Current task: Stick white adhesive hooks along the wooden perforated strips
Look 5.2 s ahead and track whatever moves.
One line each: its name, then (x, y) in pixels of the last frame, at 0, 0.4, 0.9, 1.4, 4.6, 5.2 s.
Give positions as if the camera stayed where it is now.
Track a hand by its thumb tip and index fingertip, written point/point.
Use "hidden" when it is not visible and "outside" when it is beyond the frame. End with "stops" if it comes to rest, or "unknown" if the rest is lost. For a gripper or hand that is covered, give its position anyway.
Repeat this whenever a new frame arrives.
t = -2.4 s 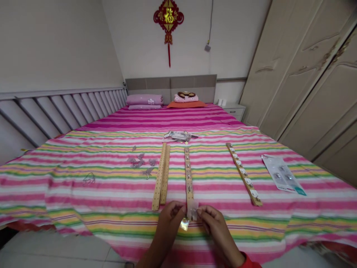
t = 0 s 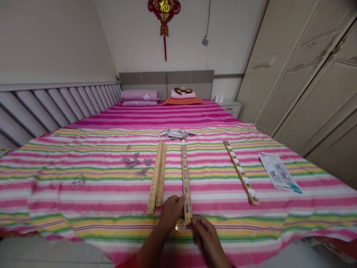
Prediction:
wooden perforated strip with a full row of clear hooks: (186, 180) (186, 180) (186, 181) (196, 179) (229, 169) (229, 169)
clear adhesive hook: (188, 209) (188, 209) (189, 209) (209, 205) hidden hidden
clear adhesive hook: (142, 175) (142, 175) (142, 175) (142, 175) hidden (135, 179)
left hand: (186, 195)/(184, 206) (187, 193)/(180, 203) (190, 193)/(180, 202) (193, 192)/(189, 204) (142, 185)/(142, 183) (137, 182)/(139, 185)
right hand: (193, 217)/(190, 224) (191, 218)/(188, 225) (192, 218)/(188, 223) (217, 213)/(209, 216) unknown

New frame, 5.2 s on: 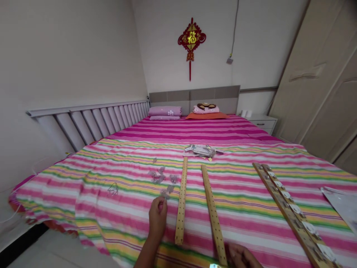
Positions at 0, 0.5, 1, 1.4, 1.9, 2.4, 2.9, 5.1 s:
clear adhesive hook: (163, 196) (161, 202) (166, 205) (164, 205) (157, 209) (172, 210) (194, 216) hidden
left hand: (166, 200)/(166, 203) (162, 204)/(160, 209) (166, 211)/(164, 216) (163, 211)/(162, 216) (155, 208)/(156, 207) (170, 209)/(171, 206) (192, 217)/(194, 213) unknown

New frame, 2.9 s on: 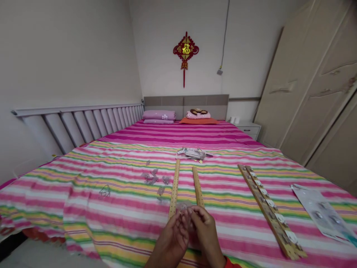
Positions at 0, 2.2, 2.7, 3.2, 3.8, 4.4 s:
wooden perforated strip: (199, 199) (199, 199) (199, 199) (199, 199) (205, 206) (205, 210)
clear adhesive hook: (184, 211) hidden (195, 172) (195, 169) (205, 174) (205, 174)

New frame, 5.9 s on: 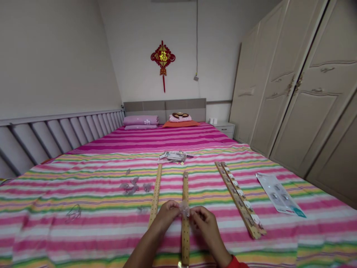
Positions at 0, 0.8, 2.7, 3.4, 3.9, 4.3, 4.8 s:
wooden perforated strip: (185, 219) (185, 219) (185, 219) (189, 214) (187, 211) (186, 207) (186, 207)
clear adhesive hook: (185, 210) (186, 188) (186, 186) stops
clear adhesive hook: (140, 211) (140, 211) (140, 211) (138, 211) (138, 211) (158, 218) (180, 222)
left hand: (182, 208)/(179, 209) (185, 183)/(184, 184) (185, 187)/(184, 189) (136, 211)/(138, 205) (136, 210)/(139, 209) (159, 216)/(159, 215) (179, 222)/(177, 224)
right hand: (190, 209)/(190, 214) (189, 186)/(192, 190) (189, 184)/(191, 190) (184, 224)/(190, 205) (184, 223)/(185, 217) (175, 232)/(177, 228) (182, 227)/(184, 232)

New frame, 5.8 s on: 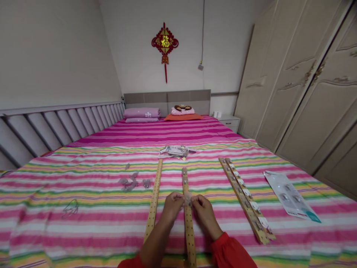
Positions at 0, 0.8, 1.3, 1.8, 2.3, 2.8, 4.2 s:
clear adhesive hook: (187, 199) (186, 192) stops
clear adhesive hook: hidden (147, 184) (147, 184) (147, 184) (147, 184) (146, 186) (165, 223)
left hand: (186, 199)/(184, 199) (184, 191)/(183, 193) (183, 192)/(182, 193) (179, 189)/(178, 192) (142, 188)/(144, 183) (143, 189)/(145, 187) (165, 227)/(161, 227)
right hand: (191, 197)/(195, 205) (190, 189)/(193, 195) (190, 189)/(193, 195) (191, 188)/(193, 196) (191, 188)/(193, 197) (191, 189)/(193, 198) (183, 219)/(182, 216)

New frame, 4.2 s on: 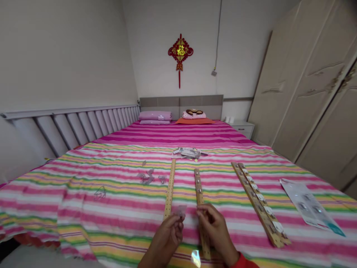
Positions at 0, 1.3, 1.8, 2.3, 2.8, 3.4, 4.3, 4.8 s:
clear adhesive hook: (181, 213) (203, 211) (201, 201) stops
left hand: (182, 216)/(178, 215) (202, 206)/(199, 208) (199, 198)/(198, 199) (197, 197)/(197, 197) (198, 198)/(196, 197) (197, 199)/(199, 196) (176, 189)/(177, 188) (157, 177)/(159, 175)
right hand: (198, 210)/(197, 208) (207, 203)/(212, 213) (205, 195)/(210, 203) (205, 195)/(208, 201) (204, 195)/(208, 202) (203, 195)/(207, 202) (210, 197)/(211, 207) (208, 196)/(211, 208)

